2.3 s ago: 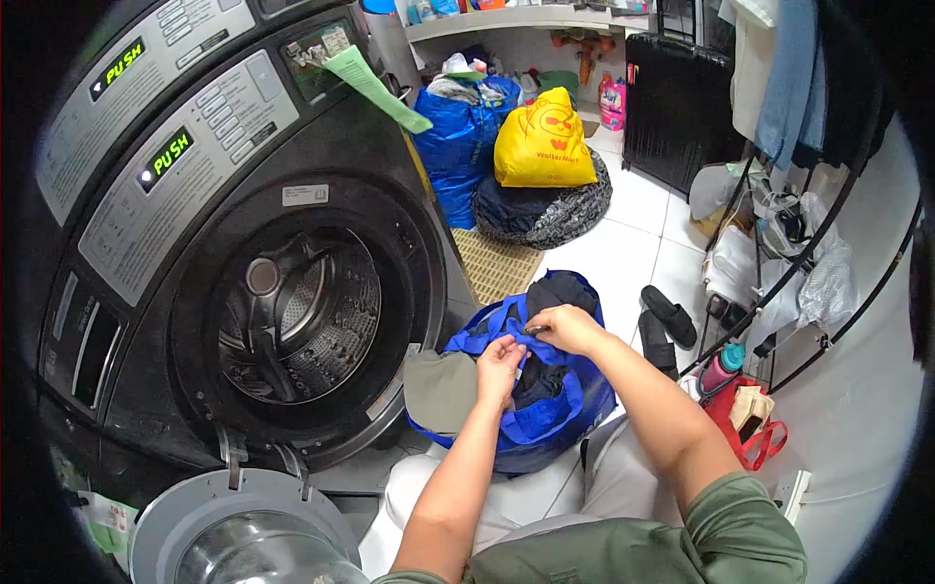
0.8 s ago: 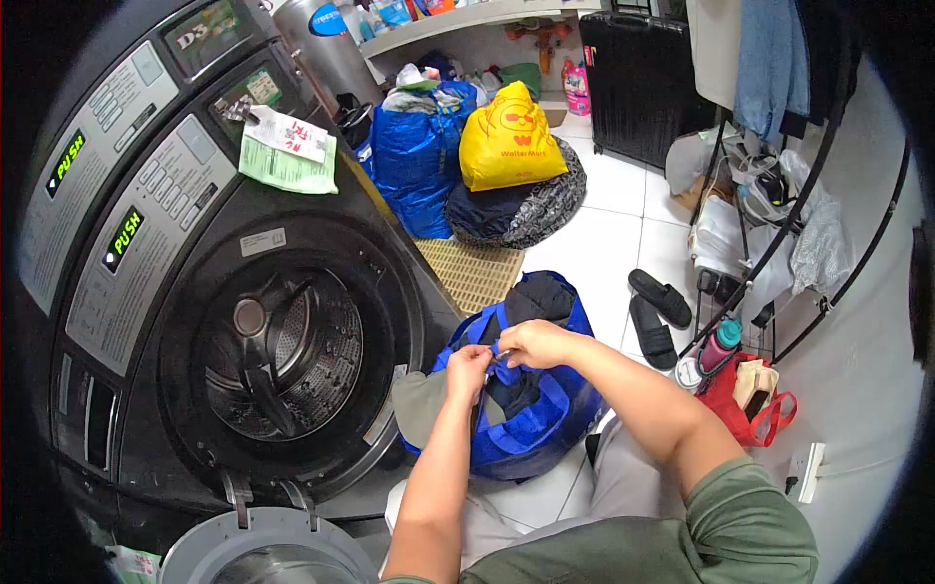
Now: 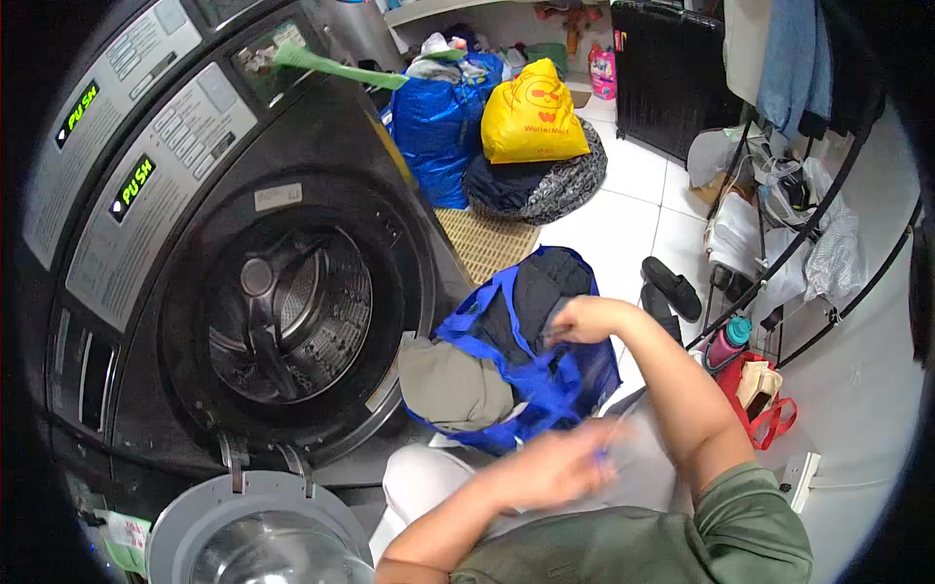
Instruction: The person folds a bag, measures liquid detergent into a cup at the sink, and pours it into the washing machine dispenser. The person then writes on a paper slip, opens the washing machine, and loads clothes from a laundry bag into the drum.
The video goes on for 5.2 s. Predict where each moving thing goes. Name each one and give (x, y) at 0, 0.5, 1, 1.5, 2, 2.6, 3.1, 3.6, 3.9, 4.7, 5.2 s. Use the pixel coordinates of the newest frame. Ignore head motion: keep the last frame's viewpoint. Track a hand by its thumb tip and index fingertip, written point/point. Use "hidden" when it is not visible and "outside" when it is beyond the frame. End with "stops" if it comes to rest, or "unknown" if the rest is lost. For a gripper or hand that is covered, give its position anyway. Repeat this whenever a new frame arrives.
blue laundry tote bag: (526, 372) (534, 387) (547, 382) (527, 406) stops
small metal cutter: (552, 336) (676, 434) hidden hidden hidden hidden hidden hidden hidden hidden hidden
navy shorts with black pockets: (529, 299) (529, 299) (550, 310) (521, 344) (448, 372) (361, 400) (404, 406) (416, 411) (473, 392) (472, 392) (481, 385)
left hand: (595, 450)/(604, 412) (511, 366)/(510, 350) (515, 328)/(502, 321) (383, 251)/(414, 242) (437, 347)/(419, 321) (322, 340)/(343, 320) (324, 357)/(348, 360) (307, 342)/(331, 347) (427, 379)/(389, 354) (447, 362)/(421, 332) (452, 363)/(452, 345)
right hand: (565, 338)/(559, 334) (669, 439)/(671, 431) (640, 509)/(640, 507) (647, 369)/(662, 307) (475, 322)/(474, 310) (472, 334)/(470, 334) (477, 335)/(495, 348) (450, 341)/(454, 325) (488, 287)/(482, 290) (499, 289)/(495, 291) (497, 391)/(468, 310)

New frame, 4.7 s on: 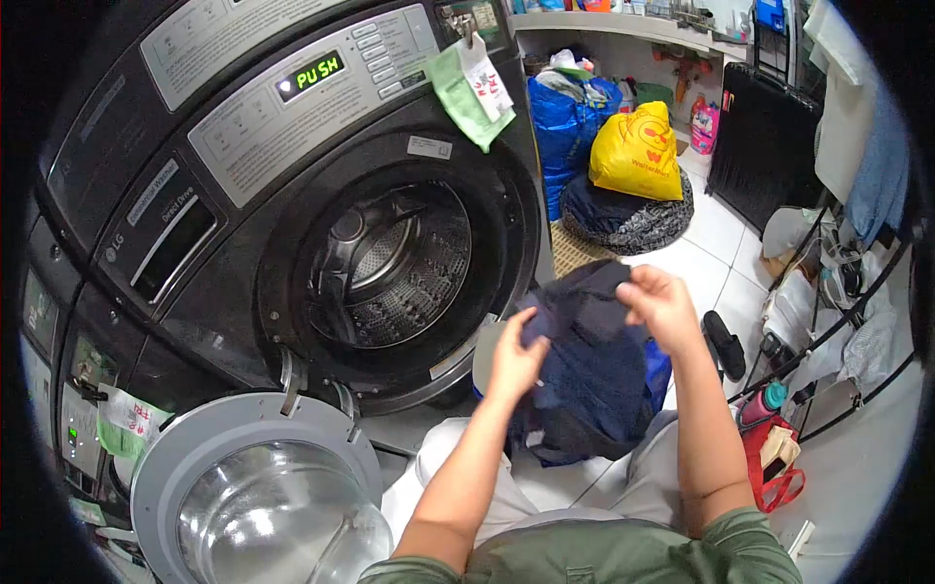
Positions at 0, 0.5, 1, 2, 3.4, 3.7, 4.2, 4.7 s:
navy shorts with black pockets: (584, 365) (591, 362) (568, 341) (392, 264) hidden hidden hidden hidden
olive green garment: (488, 350) (488, 350) (507, 332) (565, 272) (385, 280) (360, 311) stops
small black garment: (655, 295) (655, 295) (655, 295) (655, 295) (626, 292) (639, 234) (459, 285) (362, 268)
small mauve-gray garment: hidden hidden hidden hidden (523, 373) (523, 373) (523, 373) (516, 347)
left hand: (544, 343)/(527, 311) (564, 339)/(562, 325) (555, 380)/(527, 313) (540, 321)/(525, 288) (401, 280)/(389, 285) (447, 273)/(451, 270) (451, 282)/(454, 271) (514, 335)/(509, 308)
right hand: (627, 284)/(621, 286) (601, 372)/(589, 297) (545, 345)/(549, 326) (558, 281)/(542, 264) (642, 308)/(643, 290) (673, 230)/(675, 230) (556, 304)/(549, 299) (520, 318)/(515, 310)

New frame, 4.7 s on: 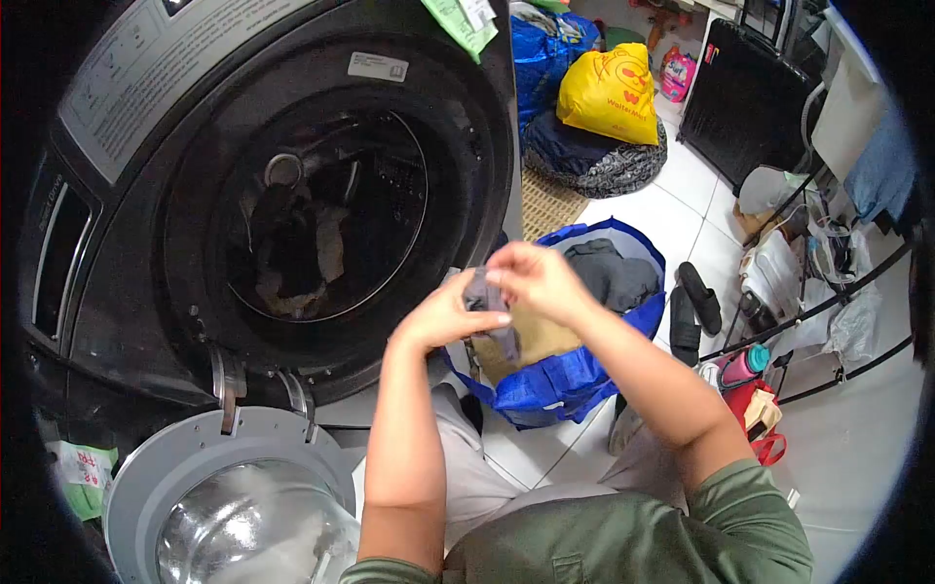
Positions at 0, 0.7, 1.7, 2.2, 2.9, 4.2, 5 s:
khaki shorts with white pockets: (538, 336) (532, 326) (578, 291) (648, 282) (719, 331) (318, 220) (318, 220)
left hand: (491, 303)/(481, 267) (485, 307)/(482, 301) (555, 278)/(556, 267) (593, 298)/(586, 255) (625, 461)/(630, 432) (417, 219)/(424, 213) (578, 320)/(564, 262)
right hand: (497, 281)/(491, 270) (539, 380)/(530, 370) (598, 252)/(594, 229) (698, 201)/(663, 193) (804, 251)/(792, 222) (621, 263)/(620, 258) (658, 211)/(650, 219)

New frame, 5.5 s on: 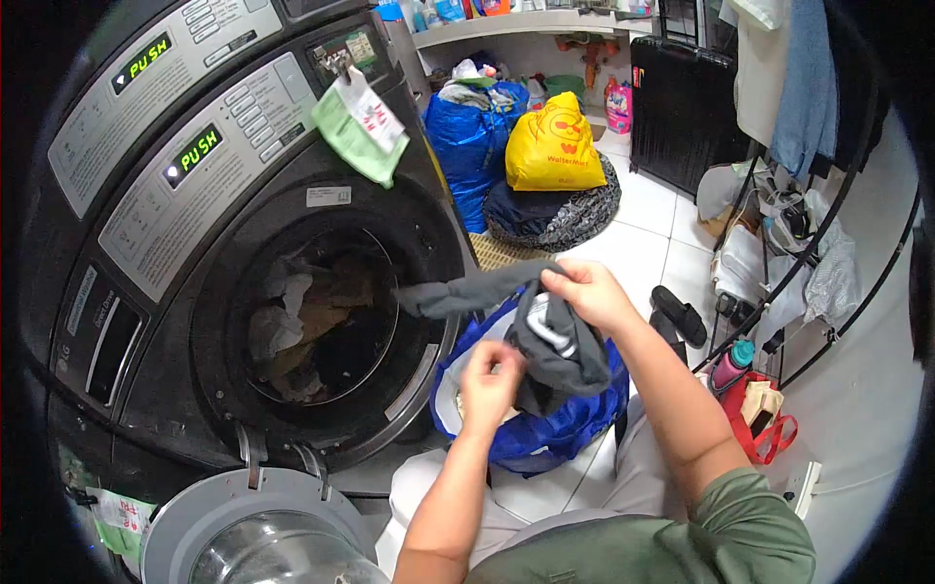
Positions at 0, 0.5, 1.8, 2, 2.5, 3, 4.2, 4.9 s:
dark gray shorts with white pockets: (548, 328) (537, 338) (492, 366) (495, 381) (551, 374) (544, 390) (526, 365) (505, 349)
left hand: (519, 361)/(497, 345) (476, 303)/(481, 305) (355, 322)/(375, 328) (398, 368)/(380, 362) (438, 367)/(432, 369) (523, 428)/(532, 415) (515, 361)/(506, 340) (494, 375)/(467, 350)
right hand: (552, 267)/(546, 279) (574, 275)/(586, 295) (580, 284)/(572, 274) (567, 308)/(563, 275) (657, 294)/(663, 291) (593, 390)/(587, 371) (581, 300)/(554, 300) (525, 301)/(506, 267)

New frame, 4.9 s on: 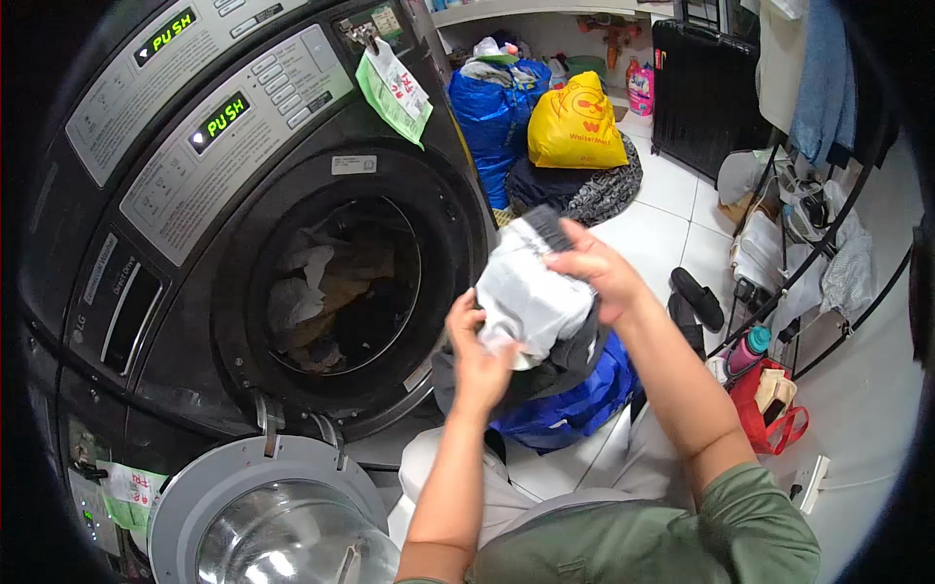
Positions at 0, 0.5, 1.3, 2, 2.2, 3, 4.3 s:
dark gray shorts with white pockets: (529, 314) (452, 319) (378, 290) (362, 301) (334, 294) (301, 280) (301, 280)
white underwear with black trim: hidden hidden (527, 336) (512, 344) (515, 340) (333, 291) (339, 296)
cream garment: hidden hidden (500, 393) (500, 393) (500, 393) (524, 360) (537, 261)
left hand: (516, 342)/(491, 317) (415, 338)/(419, 311) (388, 272)/(394, 269) (455, 337)/(417, 311) (375, 315)/(364, 319) (335, 319)/(306, 329) (509, 376)/(475, 334)
right hand: (551, 265)/(532, 232) (529, 330)/(526, 269) (544, 343)/(540, 331) (564, 357)/(563, 351) (566, 357)/(565, 349) (546, 364)/(547, 350) (563, 243)/(558, 251)

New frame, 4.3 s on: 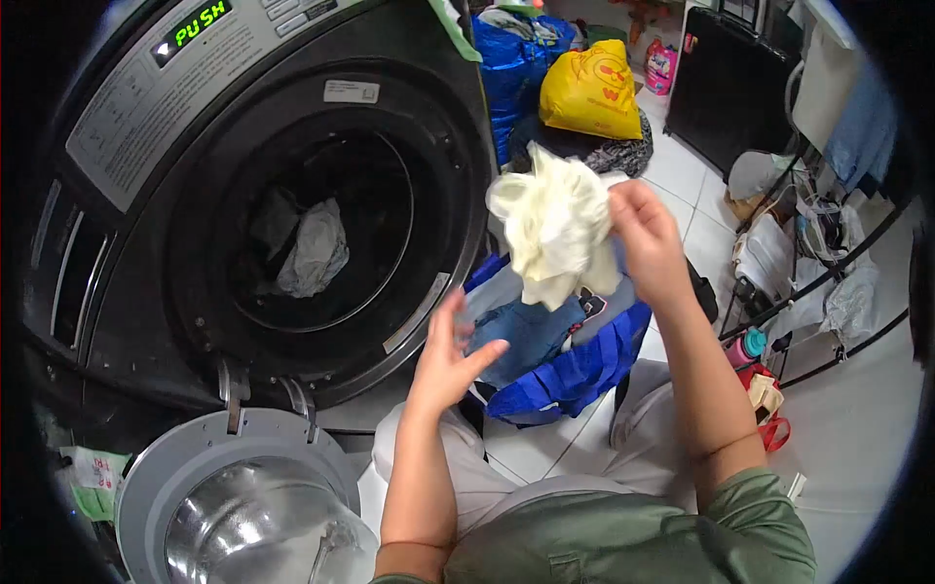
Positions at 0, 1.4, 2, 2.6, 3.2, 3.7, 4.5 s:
cream garment: (555, 226) hidden (386, 205) stops
light blue garment: (523, 336) (398, 222) (280, 237) (280, 237) (280, 237) (280, 237) hidden
black boxers with red waistband: hidden (540, 320) (537, 330) (351, 245) (306, 293) stops
white shirt: hidden (498, 348) (498, 348) (520, 336) (561, 296) (584, 227) (322, 191)
teal garment: hidden (474, 350) (474, 350) (474, 350) (498, 328) (542, 287) (333, 217)
left hand: (512, 357)/(475, 302) (342, 232)/(341, 226) (402, 253)/(402, 245) (316, 236)/(293, 238) (507, 305)/(499, 287) (468, 241)/(469, 232) (313, 220)/(293, 212)
right hand: (599, 212)/(591, 220) (557, 238)/(553, 234) (568, 332)/(567, 319) (541, 310)/(531, 296) (548, 263)/(557, 259) (600, 140)/(617, 141) (573, 339)/(581, 324)

